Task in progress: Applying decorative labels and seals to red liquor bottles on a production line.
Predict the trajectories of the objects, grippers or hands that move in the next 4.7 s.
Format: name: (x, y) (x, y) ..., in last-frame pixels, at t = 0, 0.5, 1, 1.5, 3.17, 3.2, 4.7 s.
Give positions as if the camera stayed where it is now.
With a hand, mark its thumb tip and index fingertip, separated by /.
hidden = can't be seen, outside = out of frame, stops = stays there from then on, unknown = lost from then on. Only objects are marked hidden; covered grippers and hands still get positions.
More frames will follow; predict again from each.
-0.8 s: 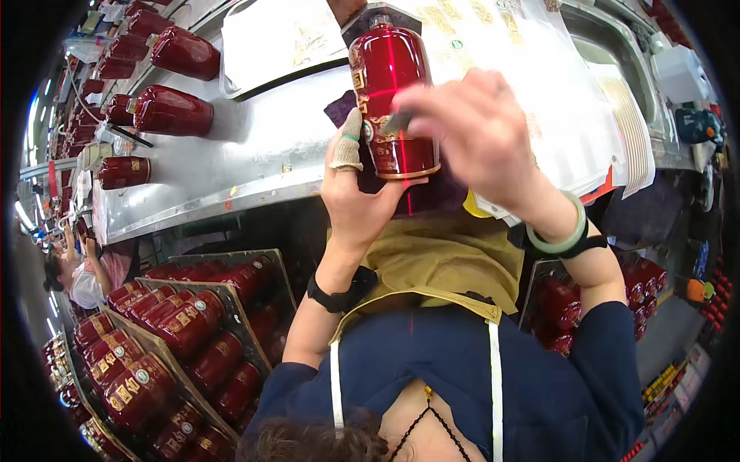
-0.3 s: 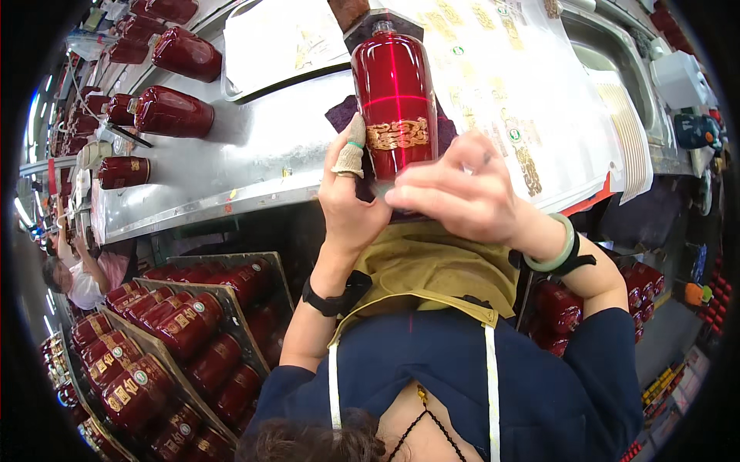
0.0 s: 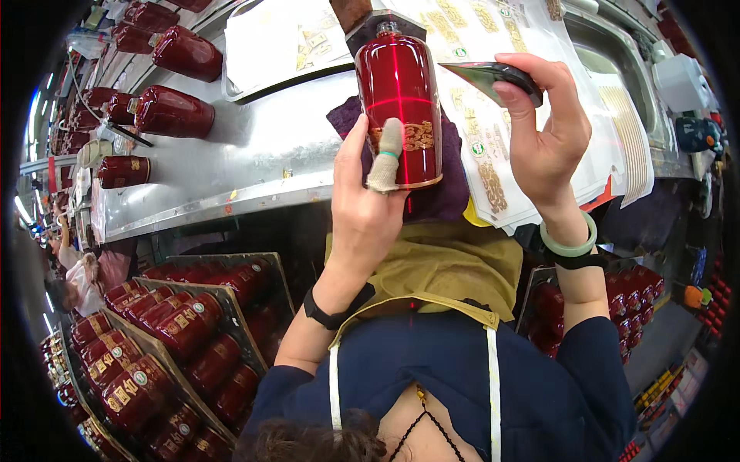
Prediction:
dark green scraper: (495, 79) (421, 117) (398, 205) (463, 137) stops
left hand: (399, 178)/(395, 123) (405, 174)/(388, 120) (393, 170)/(366, 124) (397, 170)/(366, 123) (394, 127)/(369, 92) (397, 128)/(369, 92) (383, 131)/(364, 94)
right hand: (490, 84)/(500, 61) (455, 137)/(444, 127) (437, 185)/(418, 180) (469, 125)/(472, 97) (440, 136)/(461, 118) (440, 136)/(461, 118) (474, 124)/(471, 104)

